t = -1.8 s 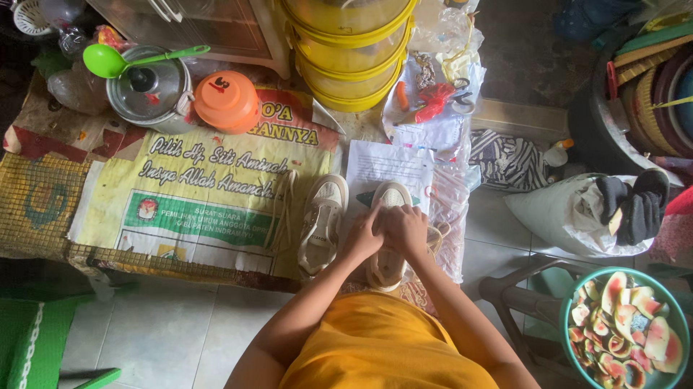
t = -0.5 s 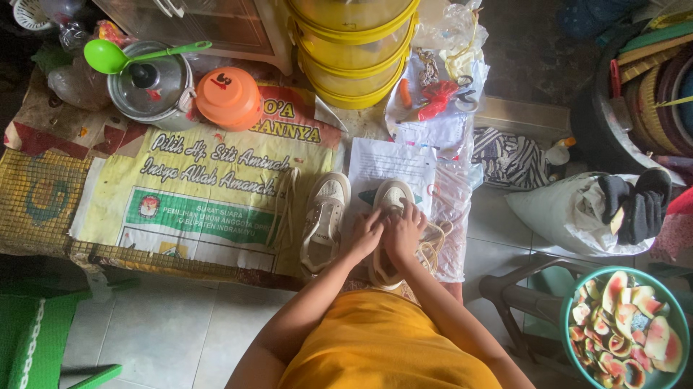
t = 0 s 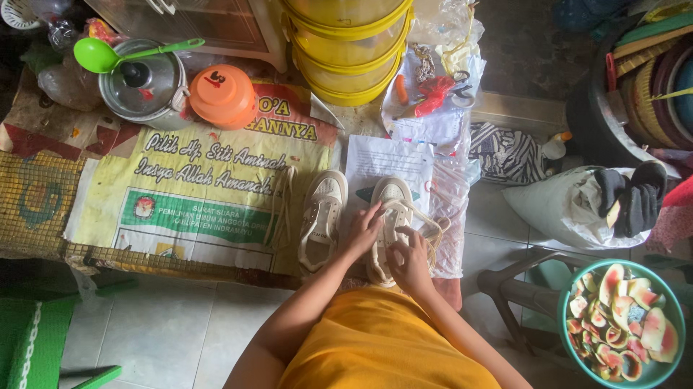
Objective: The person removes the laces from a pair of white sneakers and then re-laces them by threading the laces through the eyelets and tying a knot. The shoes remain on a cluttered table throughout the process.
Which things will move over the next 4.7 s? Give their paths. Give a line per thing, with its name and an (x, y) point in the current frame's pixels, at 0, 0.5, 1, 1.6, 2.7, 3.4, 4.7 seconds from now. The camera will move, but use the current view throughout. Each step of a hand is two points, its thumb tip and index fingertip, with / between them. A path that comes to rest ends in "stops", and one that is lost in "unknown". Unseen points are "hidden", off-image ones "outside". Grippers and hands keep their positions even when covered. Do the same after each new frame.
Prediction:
cream shoelace: (418, 227) (411, 244) (407, 244) (401, 238) (391, 252) (387, 254) (529, 229)
left hand: (381, 220)/(380, 202) (380, 222)/(381, 204) (384, 243)/(396, 223) (381, 268)/(401, 252) (385, 303)/(410, 292) (374, 301)/(401, 289) (471, 304)/(482, 302)
right hand: (390, 253)/(390, 249) (384, 300)/(382, 297) (393, 284)/(386, 282) (408, 211)/(408, 207) (390, 204)/(393, 202) (393, 200)/(395, 194) (664, 288)/(667, 266)

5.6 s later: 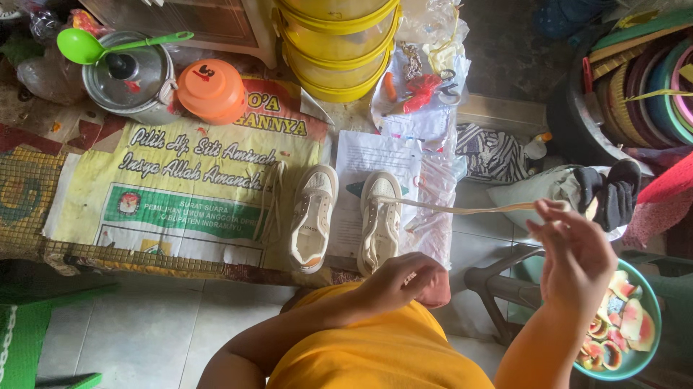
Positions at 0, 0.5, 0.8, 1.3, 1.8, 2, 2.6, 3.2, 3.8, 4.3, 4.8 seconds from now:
cream shoelace: (466, 210) (519, 225) (521, 232) (515, 216) (410, 206) (403, 205) (395, 203) (390, 206) (380, 222) (383, 221) (397, 209)
left hand: (432, 274)/(437, 270) (390, 226)/(386, 225) (385, 220)/(384, 218) (385, 218)/(383, 217) (385, 216)/(383, 211) (385, 216)/(382, 210) (384, 216)/(383, 210) (384, 214)/(381, 211) (372, 243)/(368, 241) (378, 244)/(374, 240) (378, 282)/(387, 277)
right hand: (552, 224)/(556, 212) (644, 264)/(651, 258) (653, 277)/(656, 271) (649, 235)/(647, 224) (415, 203)/(410, 203) (406, 205)/(401, 200) (399, 204)/(395, 201) (395, 199)/(389, 194) (387, 196)/(383, 194) (389, 234)/(379, 225) (412, 212)/(405, 209)

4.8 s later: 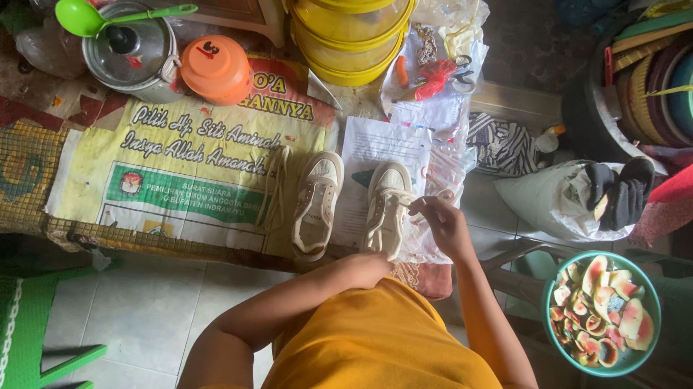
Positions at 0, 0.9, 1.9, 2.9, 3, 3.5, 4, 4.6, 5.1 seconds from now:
cream shoelace: (405, 203) (411, 203) (408, 205) (403, 205) (403, 205) (400, 213) (395, 239) (383, 258) (391, 274)
left hand: (381, 276)/(390, 271) (401, 195)/(407, 173) (384, 191)/(390, 188) (399, 199)/(401, 197) (397, 197)/(399, 196) (396, 230)/(401, 230) (395, 303)/(398, 313) outside outside
right hand: (421, 208)/(414, 205) (414, 204)/(409, 196) (413, 202)/(413, 200) (404, 204)/(401, 202) (406, 202)/(402, 197) (412, 185)/(392, 179) (404, 181)/(390, 176) (412, 178)/(390, 174) (409, 183)/(404, 175)

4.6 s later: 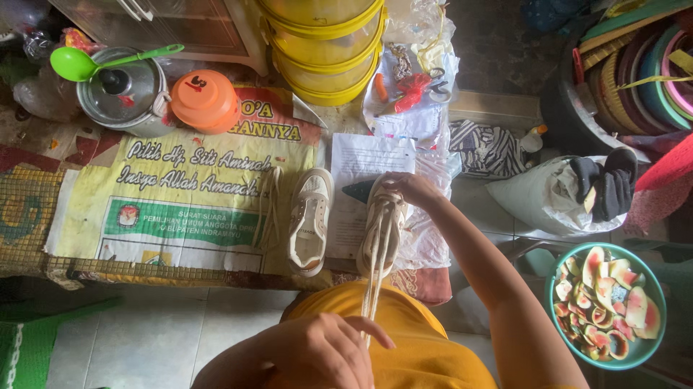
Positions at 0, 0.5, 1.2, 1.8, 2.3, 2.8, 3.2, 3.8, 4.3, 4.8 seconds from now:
cream shoelace: (377, 265) (377, 273) (377, 269) (382, 274) (378, 274) (387, 230) (449, 232) (485, 237) (473, 259) (423, 246)
left hand: outside outside outside outside outside (456, 309)/(471, 302) (457, 339)/(478, 335) (398, 208)/(399, 206) (395, 212)/(391, 208) (384, 230)/(377, 210)
right hand: (402, 187)/(381, 186) (398, 192)/(394, 185) (402, 206)/(396, 202) (388, 202)/(388, 206) (387, 199)/(398, 200) (431, 260)/(427, 246) (573, 238)/(553, 224) (647, 258)/(626, 248) (593, 346)/(571, 340) (467, 238)/(459, 228)

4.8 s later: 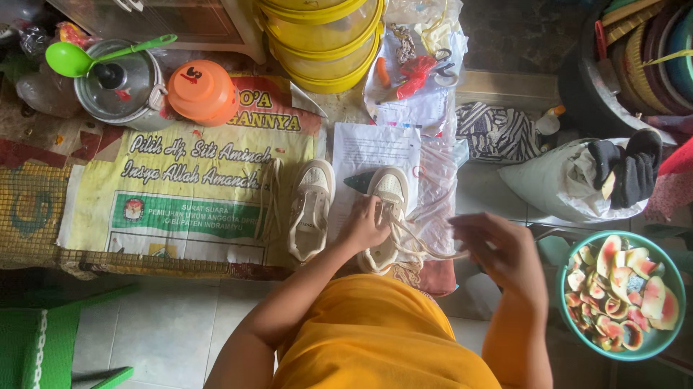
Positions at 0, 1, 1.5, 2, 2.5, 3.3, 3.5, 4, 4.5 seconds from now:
cream shoelace: (418, 242) (390, 212) (381, 204) (376, 199) (365, 200) (292, 179) (279, 186) (321, 230) (406, 235)
left hand: (384, 221)/(377, 201) (370, 211)/(374, 203) (373, 198)/(370, 198) (341, 167)/(341, 169) (312, 167)/(312, 169) (200, 153)/(194, 153) (164, 163)/(160, 164) (205, 310)/(211, 307) (392, 239)/(411, 228)
right hand: (464, 233)/(456, 223) (386, 205)/(384, 202) (387, 210)/(381, 202) (394, 212)/(396, 196) (397, 200)/(390, 183) (399, 250)/(405, 243) (406, 249)/(406, 246) (418, 241)/(414, 227) (437, 264)/(421, 251)

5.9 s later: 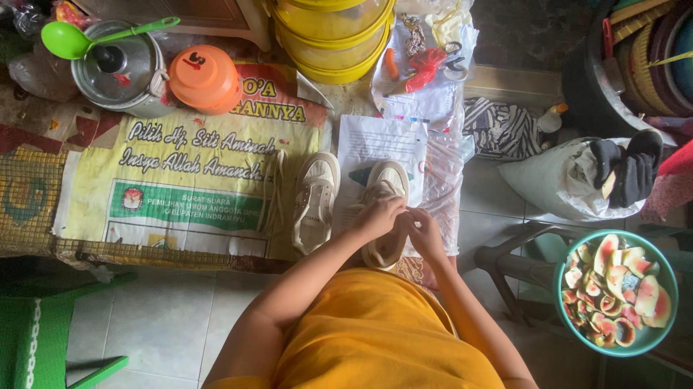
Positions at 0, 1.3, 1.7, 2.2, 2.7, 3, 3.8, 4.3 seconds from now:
cream shoelace: (398, 210) (396, 197) (398, 200) (454, 221) (480, 232) (419, 212) (401, 206) (399, 203)
left hand: (403, 211)/(403, 210) (392, 205)/(392, 202) (377, 210)/(358, 177) (379, 209)/(356, 182) (376, 208)/(364, 185) (377, 211)/(374, 194) (374, 208)/(368, 206) (382, 201)/(374, 205)
right hand: (405, 219)/(405, 209) (406, 204)/(403, 200) (446, 196)/(444, 196) (561, 225)/(560, 230) (597, 256)/(596, 254) (433, 223)/(435, 207) (420, 214)/(414, 214) (418, 213)/(415, 213)

